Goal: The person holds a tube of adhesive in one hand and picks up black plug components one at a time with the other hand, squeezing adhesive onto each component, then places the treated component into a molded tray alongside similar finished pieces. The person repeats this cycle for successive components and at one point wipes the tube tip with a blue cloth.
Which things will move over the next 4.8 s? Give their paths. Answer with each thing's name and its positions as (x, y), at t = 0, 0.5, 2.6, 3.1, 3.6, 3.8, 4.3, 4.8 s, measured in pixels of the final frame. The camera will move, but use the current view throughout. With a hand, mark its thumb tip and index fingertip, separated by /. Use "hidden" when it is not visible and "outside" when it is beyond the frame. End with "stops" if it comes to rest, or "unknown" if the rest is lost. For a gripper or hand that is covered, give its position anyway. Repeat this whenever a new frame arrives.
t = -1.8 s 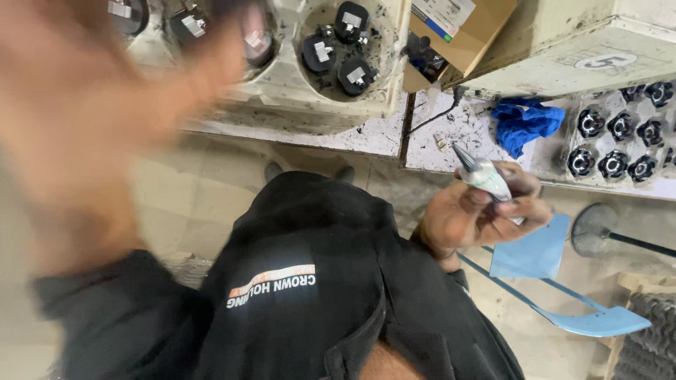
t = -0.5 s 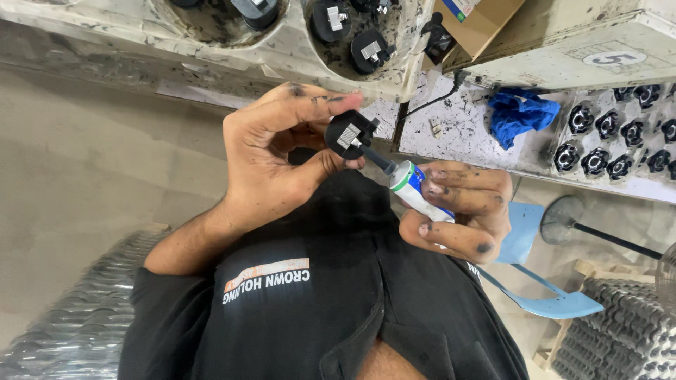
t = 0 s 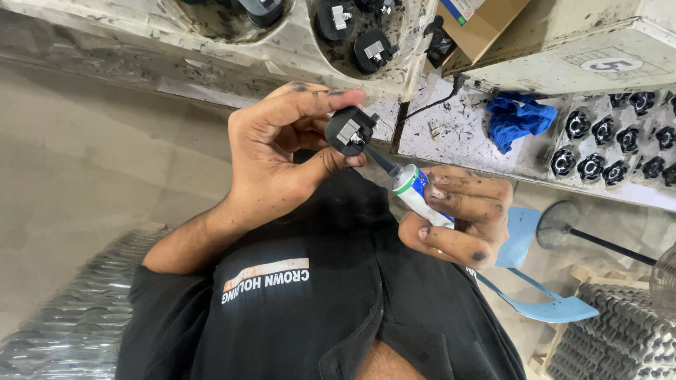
adhesive tube with black nozzle: (414, 188) (436, 185) (443, 170) (437, 168) (467, 180) (435, 176) (411, 181) (404, 188)
black plug component: (350, 131) (367, 145) hidden hidden hidden hidden hidden hidden
black plug component: hidden hidden hidden hidden outside (325, 100) (343, 139) (345, 143)
left hand: (356, 151)/(353, 101) (356, 166)/(364, 122) unknown
right hand: (387, 229)/(424, 223) (414, 201)/(445, 216) (434, 169)/(457, 204) (422, 175)/(446, 200) (471, 187)/(495, 205) (430, 185)/(467, 205) (395, 211)/(437, 208) (389, 205)/(423, 217)

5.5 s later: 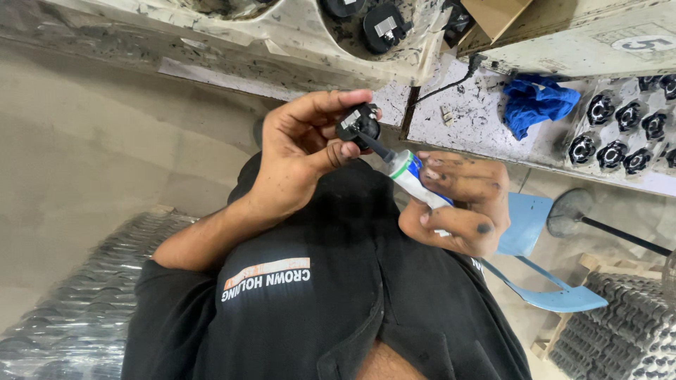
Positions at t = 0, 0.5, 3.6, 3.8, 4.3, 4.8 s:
adhesive tube with black nozzle: (412, 174) (423, 177) (408, 162) (393, 165) (342, 171) (343, 170)
black plug component: (358, 126) (364, 144) hidden hidden hidden hidden
black plug component: hidden hidden hidden (122, 55) (251, 117) (247, 116)
left hand: (357, 146)/(358, 101) (350, 163)/(362, 123) outside (154, 104)/(91, 3) (258, 128)/(232, 96) (251, 136)/(234, 90)
right hand: (402, 185)/(435, 207) (404, 188)/(439, 212) (394, 169)/(430, 196) (378, 174)/(421, 203) (335, 190)/(370, 200) (323, 202)/(358, 204)

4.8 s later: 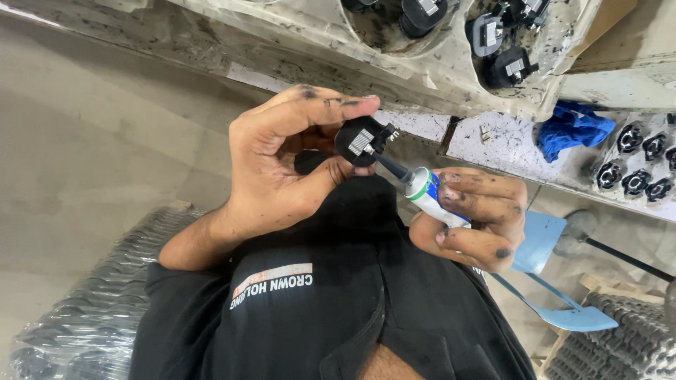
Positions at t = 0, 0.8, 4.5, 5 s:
adhesive tube with black nozzle: (427, 192) (416, 184) (427, 180) (420, 177)
black plug component: (361, 140) (351, 126) hidden hidden
left hand: (357, 157)/(359, 117) (359, 151)/(355, 96) unknown
right hand: (401, 220)/(443, 226) (397, 198)/(436, 220) (416, 187)/(440, 209) (417, 204)/(433, 203)

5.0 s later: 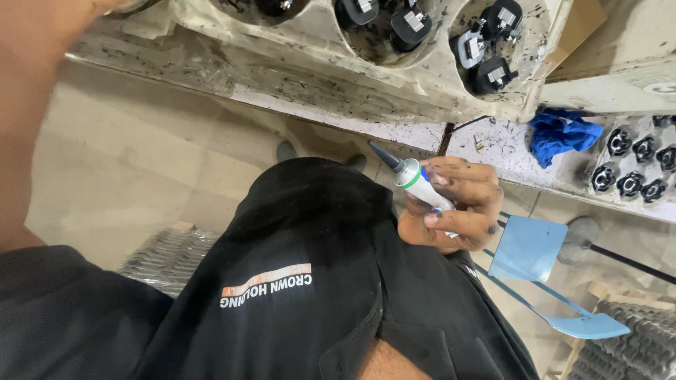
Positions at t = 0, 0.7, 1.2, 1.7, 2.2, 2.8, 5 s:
adhesive tube with black nozzle: (418, 184) (446, 168) (412, 186) (415, 186) (413, 188) (426, 184) (448, 175)
black plug component: hidden (319, 151) (339, 140) (350, 141) (346, 136) (362, 150) hidden
right hand: (418, 208)/(433, 208) (429, 177)/(469, 203) (401, 190)/(429, 210) (398, 197)/(433, 216) (408, 191)/(433, 218) (418, 183)/(441, 213) (433, 183)/(462, 206)

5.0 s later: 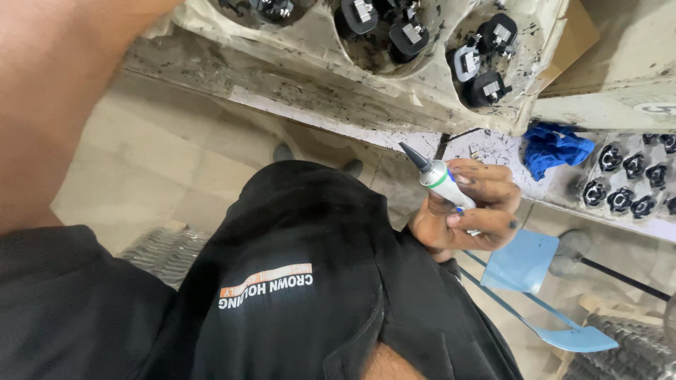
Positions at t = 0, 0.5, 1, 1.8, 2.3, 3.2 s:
adhesive tube with black nozzle: (444, 184) (446, 176) (420, 178) (409, 190) (409, 193) (415, 190)
black plug component: hidden (304, 78) (350, 139) (351, 143) (348, 143) (358, 161)
left hand: (253, 35)/(253, 2) (270, 70)/(277, 37) (348, 155)/(340, 115) (339, 157)/(345, 117) (346, 160)/(343, 117) (347, 178)/(356, 142)
right hand: (428, 191)/(456, 214) (436, 181)/(460, 210) (406, 181)/(442, 203) (423, 194)/(434, 217) (416, 194)/(433, 222) (417, 185)/(431, 218)

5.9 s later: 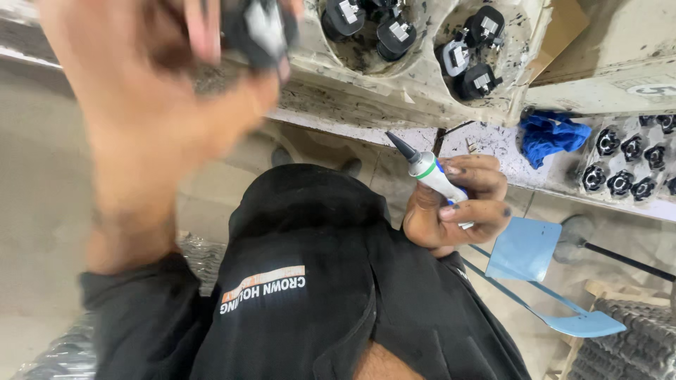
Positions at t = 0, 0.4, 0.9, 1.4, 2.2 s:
adhesive tube with black nozzle: (434, 175) (422, 173) (399, 190) stops
black plug component: (260, 30) (325, 137) (328, 139) (333, 139) (334, 136)
left hand: (292, 68)/(226, 27) (332, 153)/(304, 115) (321, 151)/(325, 114) (327, 153)/(333, 115) (336, 154)/(331, 111)
right hand: (419, 183)/(451, 207) (405, 182)/(444, 202) (399, 192)/(419, 213) (402, 189)/(422, 216) (411, 188)/(423, 214)

